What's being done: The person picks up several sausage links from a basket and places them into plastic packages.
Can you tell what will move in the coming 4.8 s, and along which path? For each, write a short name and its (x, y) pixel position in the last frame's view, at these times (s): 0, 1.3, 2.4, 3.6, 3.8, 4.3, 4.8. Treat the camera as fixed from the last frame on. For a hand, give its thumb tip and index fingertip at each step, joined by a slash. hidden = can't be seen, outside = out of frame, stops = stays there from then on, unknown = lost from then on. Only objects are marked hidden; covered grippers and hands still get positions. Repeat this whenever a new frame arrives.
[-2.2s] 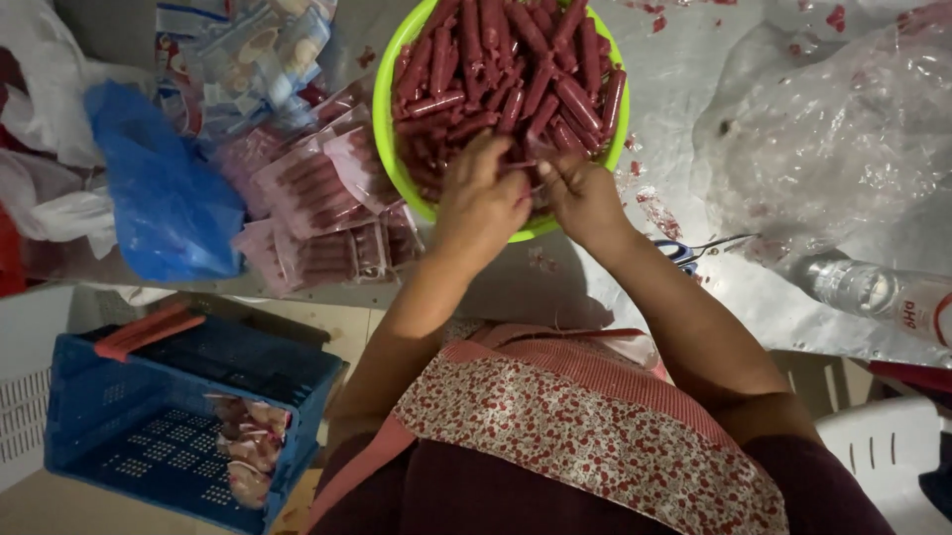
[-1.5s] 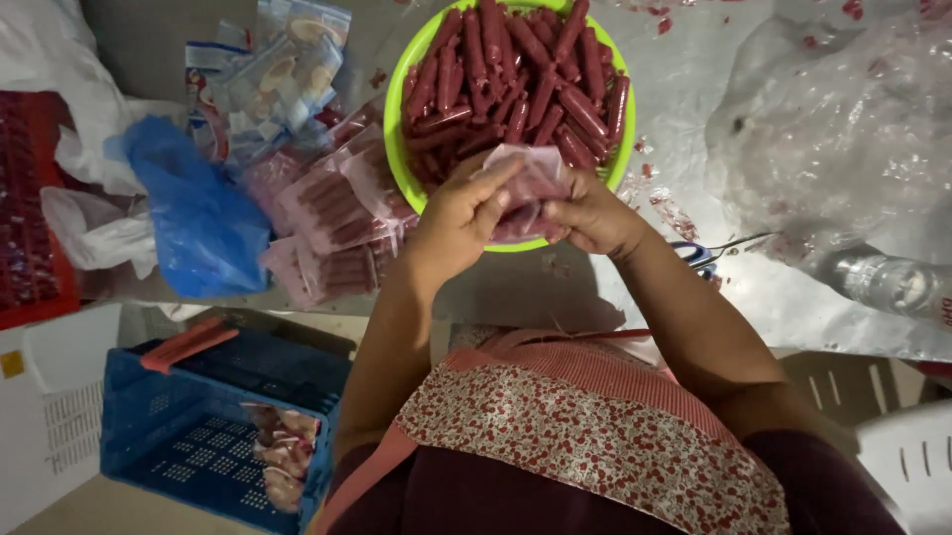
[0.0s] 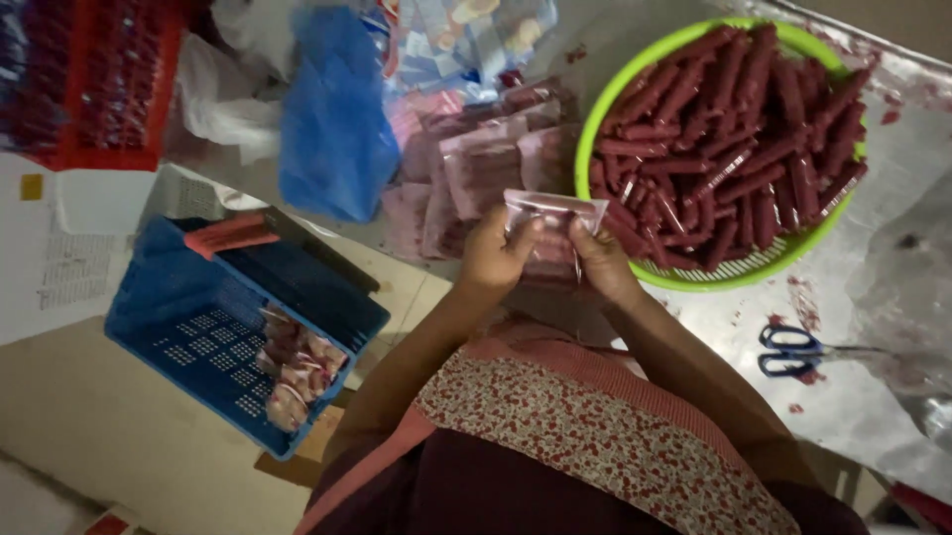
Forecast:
pink plastic sausage package: (550, 235) (515, 169) stops
pink plastic sausage package: hidden hidden hidden (409, 123) (406, 123) (397, 111) (576, 198)
left hand: (552, 223)/(536, 227) (418, 102)/(415, 91) (422, 142)/(413, 128) (401, 155)/(401, 144) (390, 163)/(393, 151) (356, 116)/(355, 118) (556, 221)/(553, 185)
right hand: (568, 215)/(556, 227) (547, 245)/(546, 227) (555, 274)/(552, 268) (552, 309)/(545, 302) (556, 316)/(551, 305) (560, 281)/(561, 255) (552, 240)/(556, 216)

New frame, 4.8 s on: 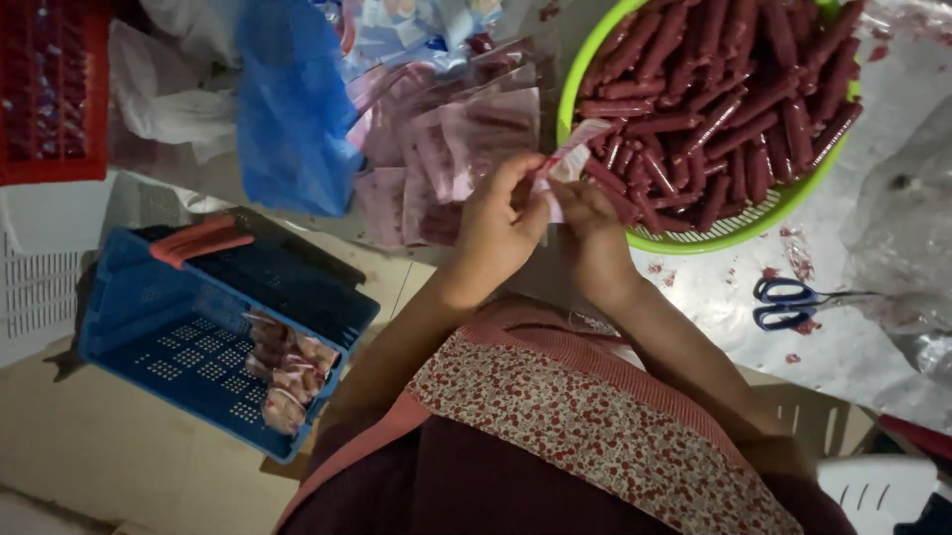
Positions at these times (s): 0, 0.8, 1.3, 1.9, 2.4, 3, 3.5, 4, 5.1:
pink plastic sausage package: (565, 166) (667, 257) (761, 261) (789, 281) (802, 277) (802, 222) (800, 230) (865, 213) (734, 226)
handful of red sausage links: hidden hidden hidden hidden (732, 24) (714, 49) (756, 33) (746, 47) (713, 241)
left hand: (547, 193)/(540, 155) (675, 252)/(677, 240) (750, 26)/outside (733, 44)/outside (712, 60)/outside (689, 81)/(746, 26) (721, 70)/(781, 13) (708, 71)/(758, 24) (757, 246)/(753, 198)
right hand: (543, 215)/(545, 188) (677, 241)/(671, 271) (809, 254)/(804, 237) (835, 274)/(824, 263) (851, 265)/(848, 248) (846, 206)/(840, 188) (846, 222)/(843, 211) (923, 212)/(936, 211) (750, 184)/(739, 185)

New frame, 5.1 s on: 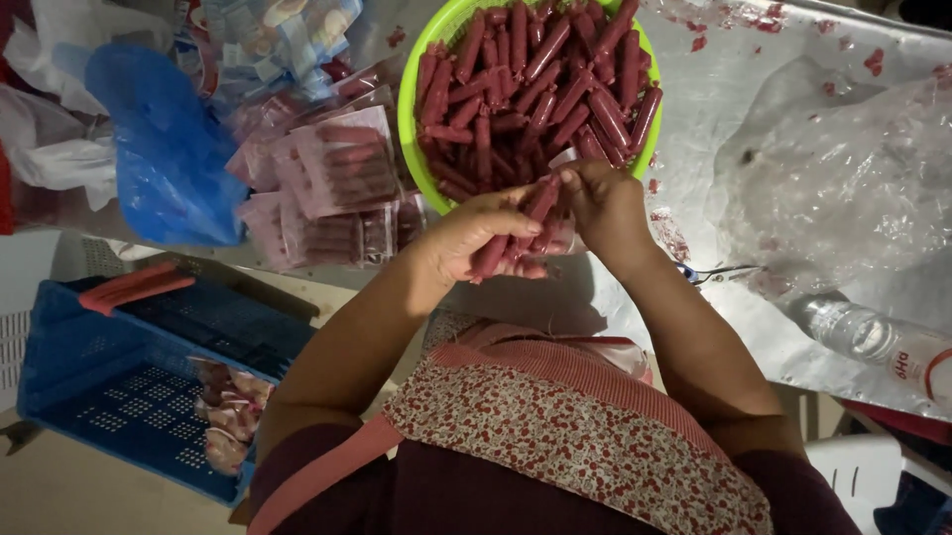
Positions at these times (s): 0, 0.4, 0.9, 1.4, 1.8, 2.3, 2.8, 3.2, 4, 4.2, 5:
pink plastic sausage package: (555, 215) (555, 210) (542, 215) (532, 207) (550, 199) (538, 208) (549, 204) (547, 205) (536, 207) (544, 207) (546, 209)
handful of red sausage links: (521, 230) (529, 228) (530, 205) (529, 216) (540, 206) (528, 217) (534, 211) (521, 214) (502, 214) stops
left hand: (545, 229)/(559, 187) (537, 244)/(552, 192) (544, 217)/(539, 192) (511, 196)/(520, 167) (541, 226)/(523, 166) (543, 232)/(532, 192) (534, 239)/(534, 214) (511, 219)/(494, 202) (499, 204)/(477, 191) (516, 222)/(500, 195) (481, 249)/(490, 185)
right hand: (558, 174)/(553, 177) (560, 170)/(555, 175) (547, 181)/(544, 183) (570, 158)/(524, 161) (570, 173)/(552, 191) (545, 193)/(540, 205) (570, 191)/(557, 202) (551, 186)/(551, 191) (551, 194)/(550, 188) (590, 162)/(552, 179) (592, 167)/(523, 181)

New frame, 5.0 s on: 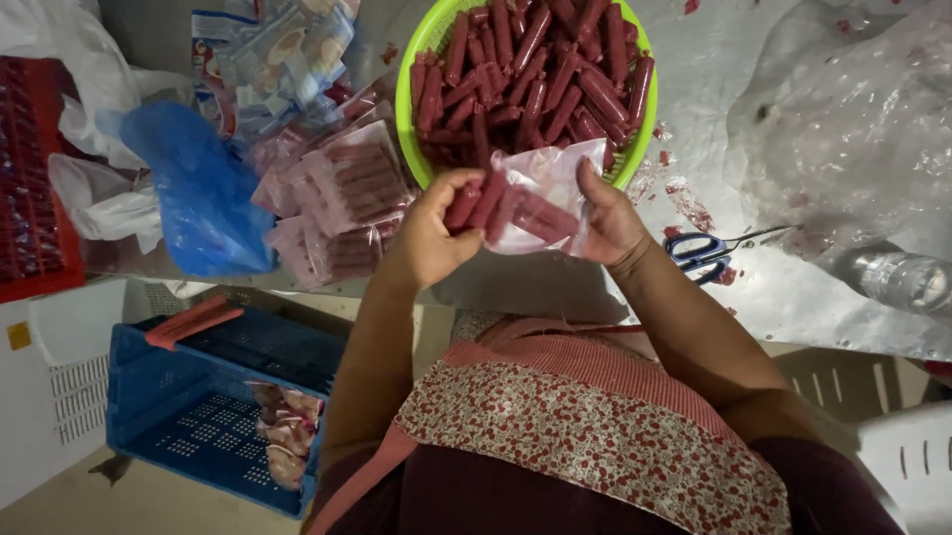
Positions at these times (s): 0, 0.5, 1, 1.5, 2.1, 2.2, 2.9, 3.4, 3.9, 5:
pink plastic sausage package: (544, 198) (537, 208) (526, 208) (534, 211) (538, 220) (535, 219) (535, 214) (532, 224) (531, 226) (317, 190)
handful of red sausage links: (506, 210) (516, 221) (508, 225) (512, 233) (530, 233) (529, 232) (532, 225) (530, 231) (531, 235) (323, 195)
left hand: (484, 245)/(484, 181) (516, 261)/(511, 178) (508, 241)/(485, 177) (480, 246)/(486, 202) (407, 167)/(411, 157) (411, 169)/(414, 162) (489, 216)/(471, 177) (502, 200)/(501, 185) (489, 216)/(490, 211) (301, 192)/(314, 195)
right hand: (582, 149)/(519, 173) (557, 171)/(522, 190) (546, 179)/(532, 201) (562, 176)/(535, 195) (582, 172)/(505, 205) (587, 173)/(503, 205) (558, 224)/(521, 192) (528, 239)/(522, 204) (562, 185)/(523, 210) (504, 261)/(501, 248)

